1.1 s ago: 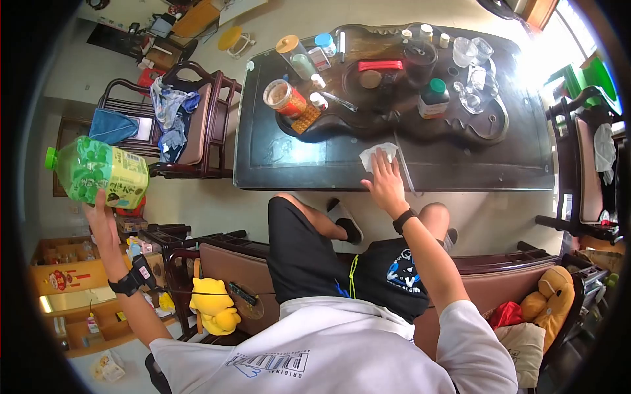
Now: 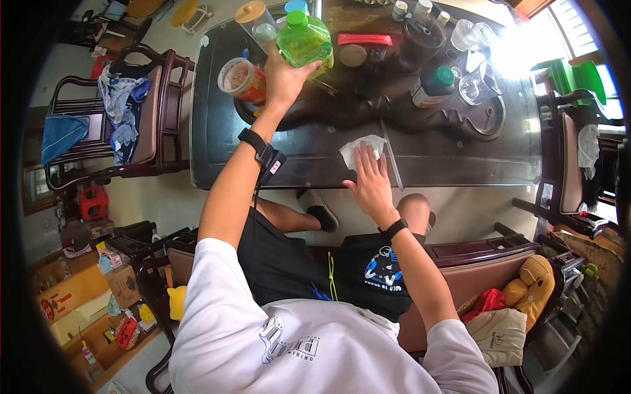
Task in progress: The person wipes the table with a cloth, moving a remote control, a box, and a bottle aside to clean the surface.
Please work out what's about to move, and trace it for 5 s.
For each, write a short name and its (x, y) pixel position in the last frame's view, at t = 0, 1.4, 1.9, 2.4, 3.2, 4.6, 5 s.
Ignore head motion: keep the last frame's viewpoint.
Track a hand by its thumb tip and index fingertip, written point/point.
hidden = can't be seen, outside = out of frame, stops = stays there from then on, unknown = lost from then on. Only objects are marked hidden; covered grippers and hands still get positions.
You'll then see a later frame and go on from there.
large green plastic bottle: (305, 45) (319, 49) stops
white wiping cloth: hidden (362, 152) (362, 152) (363, 151) (362, 152) (324, 151) (374, 149)
left hand: (319, 60)/(293, 38) (258, 306)/(257, 306) (257, 332)/(256, 329) (243, 347)/(242, 342) (271, 316)/(273, 312) (98, 254)/(98, 236) (192, 161)/(187, 149)

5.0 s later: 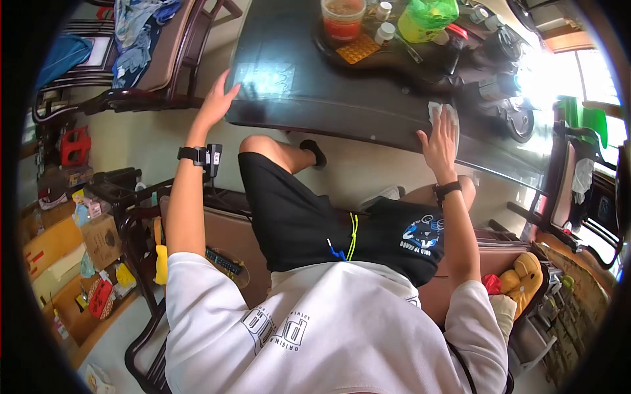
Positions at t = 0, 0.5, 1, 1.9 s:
white wiping cloth: (444, 120) (377, 115) (411, 91) (373, 79)
left hand: (237, 85)/(227, 72) (223, 87)/(222, 92) (218, 85)/(232, 83) (218, 88)/(225, 87)
right hand: (417, 130)/(436, 108) (351, 154)/(369, 116) (372, 103)/(402, 82) (335, 98)/(365, 74)

